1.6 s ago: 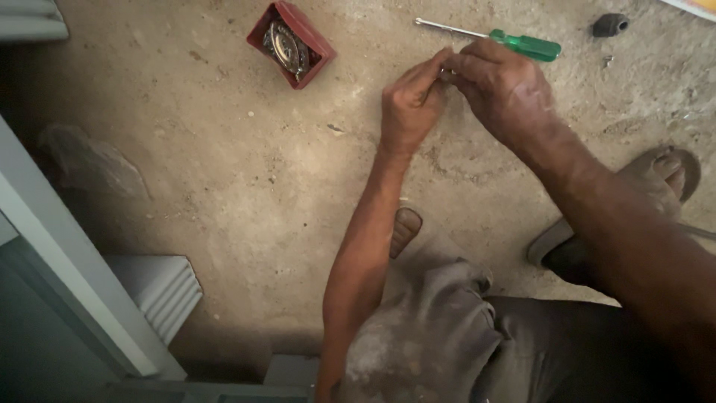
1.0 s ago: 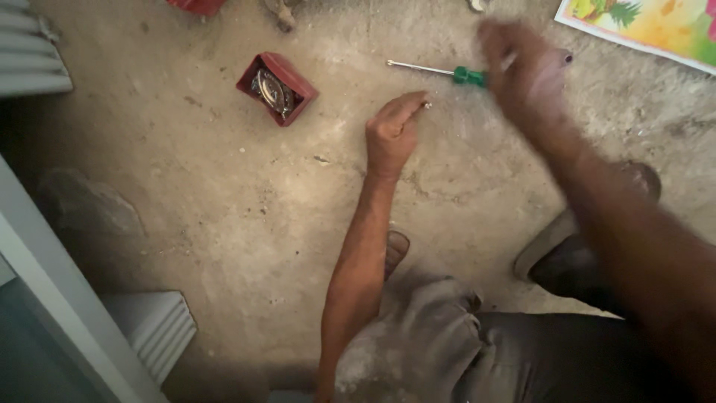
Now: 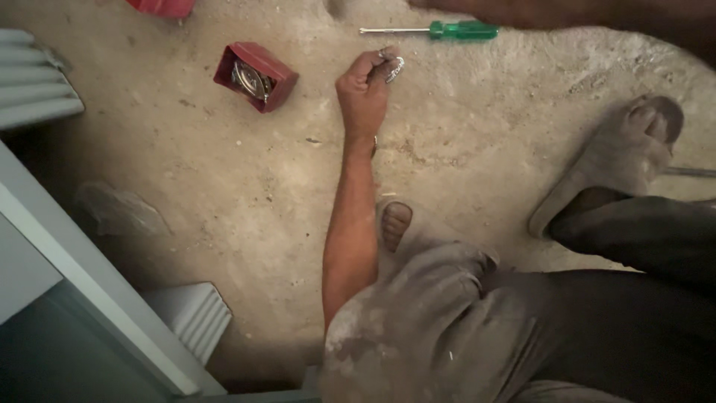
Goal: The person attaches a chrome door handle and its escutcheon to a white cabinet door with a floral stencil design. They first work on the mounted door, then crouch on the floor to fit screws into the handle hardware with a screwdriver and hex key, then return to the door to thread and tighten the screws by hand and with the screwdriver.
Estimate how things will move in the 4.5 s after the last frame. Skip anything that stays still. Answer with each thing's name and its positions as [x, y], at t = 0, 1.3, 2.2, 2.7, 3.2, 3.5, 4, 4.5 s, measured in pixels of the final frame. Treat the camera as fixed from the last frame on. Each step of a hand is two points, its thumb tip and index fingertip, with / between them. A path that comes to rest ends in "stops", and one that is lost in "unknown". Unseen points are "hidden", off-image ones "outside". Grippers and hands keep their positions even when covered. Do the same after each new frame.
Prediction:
wooden-handled hammer: [341, 6] [444, 23] [435, 53] [449, 65] [459, 55] [451, 43] [459, 23] outside
thin metal punch: [383, 54] [387, 53] hidden hidden hidden hidden hidden [333, 55]
left hand: [392, 63]/[392, 55] [396, 59]/[397, 48] [393, 69]/[398, 50] [397, 72]/[402, 49] [399, 67]/[402, 49] [397, 63]/[403, 40] [395, 51]/[400, 27] [353, 54]/[350, 48]
right hand: [447, 49]/[469, 27] [468, 57]/[501, 43] [453, 83]/[461, 29] [461, 95]/[453, 32] [476, 78]/[477, 34] [466, 72]/[471, 24] [461, 65]/[471, 14] outside

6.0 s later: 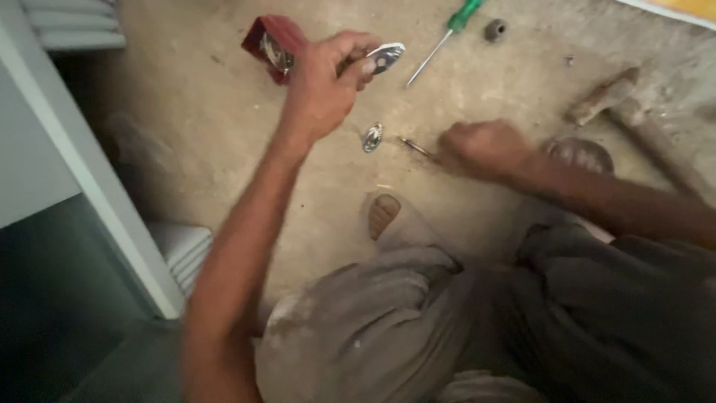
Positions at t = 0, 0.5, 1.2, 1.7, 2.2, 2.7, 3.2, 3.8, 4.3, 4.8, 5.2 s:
thin metal punch: [421, 149] [482, 126] [548, 64] [540, 11] [560, 13] [559, 29] [570, 13] [550, 22] [520, 17] [502, 20] [502, 27]
oval chrome escutcheon: [381, 58] [490, 33] [502, 40] [505, 39] [502, 39] [503, 38] outside [492, 44] [498, 44] [497, 37] [509, 28]
left hand: [373, 71]/[376, 51] [482, 35]/[483, 26] [488, 49]/[487, 44] [492, 47]/[493, 46] [493, 47]/[493, 45] [493, 51]/[491, 46] [500, 29]/[499, 15] [477, 62]/[476, 55] [484, 58]/[486, 52] [498, 39]/outside [493, 35]/[509, 3]
right hand: [446, 157]/[455, 143] [494, 148]/[489, 130] [556, 67]/[557, 59] [554, 2]/outside outside/[579, 6] [581, 8]/[571, 18] outside/[591, 3] [568, 13]/[570, 10] [534, 13]/[539, 9] [503, 27]/[504, 15] [525, 34]/[542, 6]

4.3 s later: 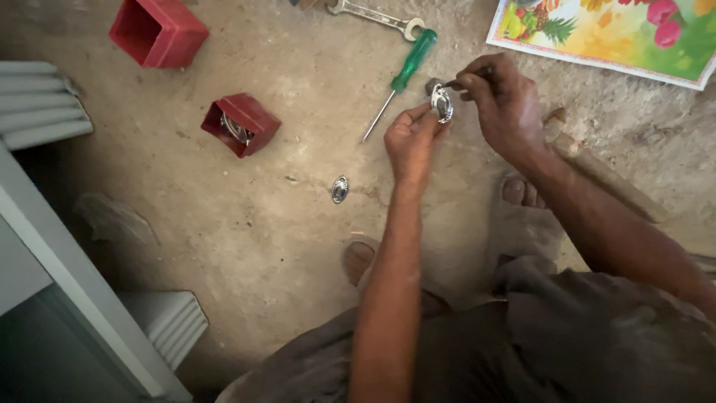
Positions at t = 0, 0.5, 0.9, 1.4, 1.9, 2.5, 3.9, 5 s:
wooden-handled hammer: [599, 171] [599, 171] [586, 160] [572, 147] [522, 100] [507, 68] [289, 92] [289, 92]
thin metal punch: [456, 82] [440, 88] [441, 91] [438, 80] [445, 68] [449, 57] hidden outside
oval chrome escutcheon: [442, 104] [435, 109] [443, 102] [443, 102] [443, 102] [443, 102] [424, 62] [208, 84]
left hand: [433, 113]/[435, 106] [440, 101]/[433, 71] [435, 98]/[443, 72] [441, 86]/[446, 71] [450, 74]/[451, 57] [444, 69]/[449, 55] [403, 46]/[421, 34] [170, 86]/[161, 69]
right hand: [467, 78]/[471, 73] [440, 95]/[439, 86] [461, 100]/[472, 75] [571, 170]/[592, 153] [540, 129]/[566, 62] [533, 102]/[549, 58] [617, 2]/[612, 15] [520, 71]/[524, 68]

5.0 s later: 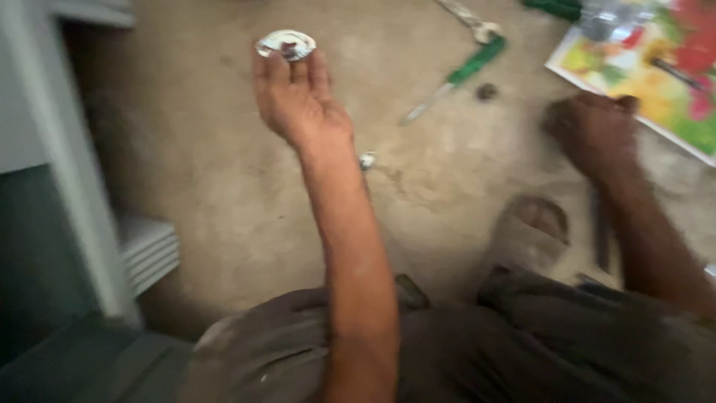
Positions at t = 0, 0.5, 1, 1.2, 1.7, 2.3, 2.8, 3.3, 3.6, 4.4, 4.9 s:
oval chrome escutcheon: [285, 46] hidden hidden hidden hidden hidden hidden hidden hidden outside outside
right hand: [556, 127]/[560, 126] [511, 131]/[515, 126] unknown

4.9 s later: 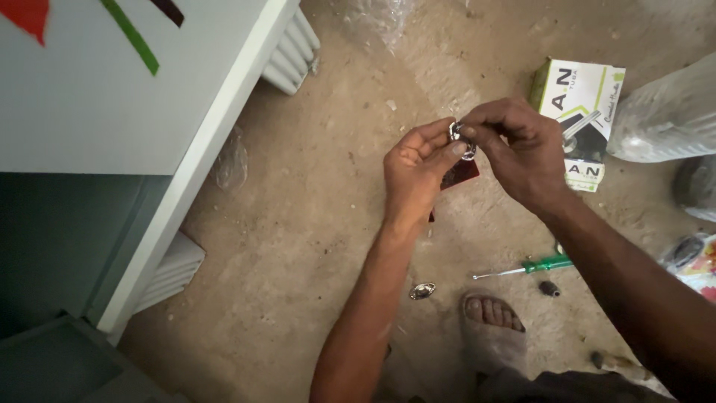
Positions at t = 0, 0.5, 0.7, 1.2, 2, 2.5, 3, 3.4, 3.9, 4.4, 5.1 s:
oval chrome escutcheon: [463, 141] [458, 119] [448, 76] outside hidden hidden hidden hidden hidden hidden hidden
small metal screw: [459, 129] [451, 100] hidden hidden hidden hidden hidden hidden hidden hidden hidden
left hand: [460, 147]/[452, 120] [442, 123]/[447, 97] [427, 84]/[433, 54] unknown
right hand: [469, 131]/[468, 125] [461, 100]/[454, 91] [457, 56]/[447, 45] unknown

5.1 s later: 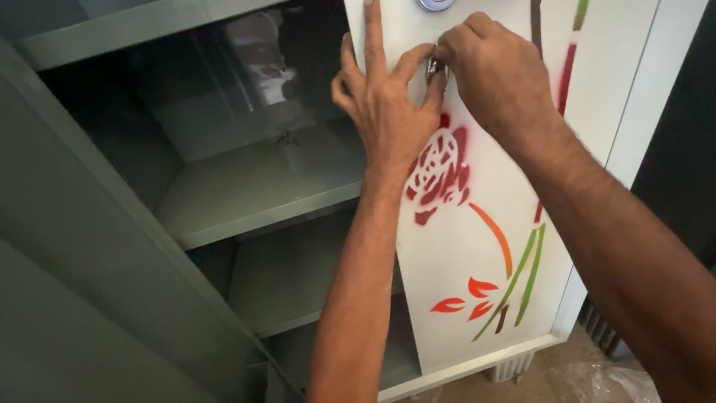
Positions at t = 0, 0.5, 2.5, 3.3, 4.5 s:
left hand: [439, 79]/[432, 50] [443, 76]/[343, 24] [435, 81]/[349, 41] outside outside

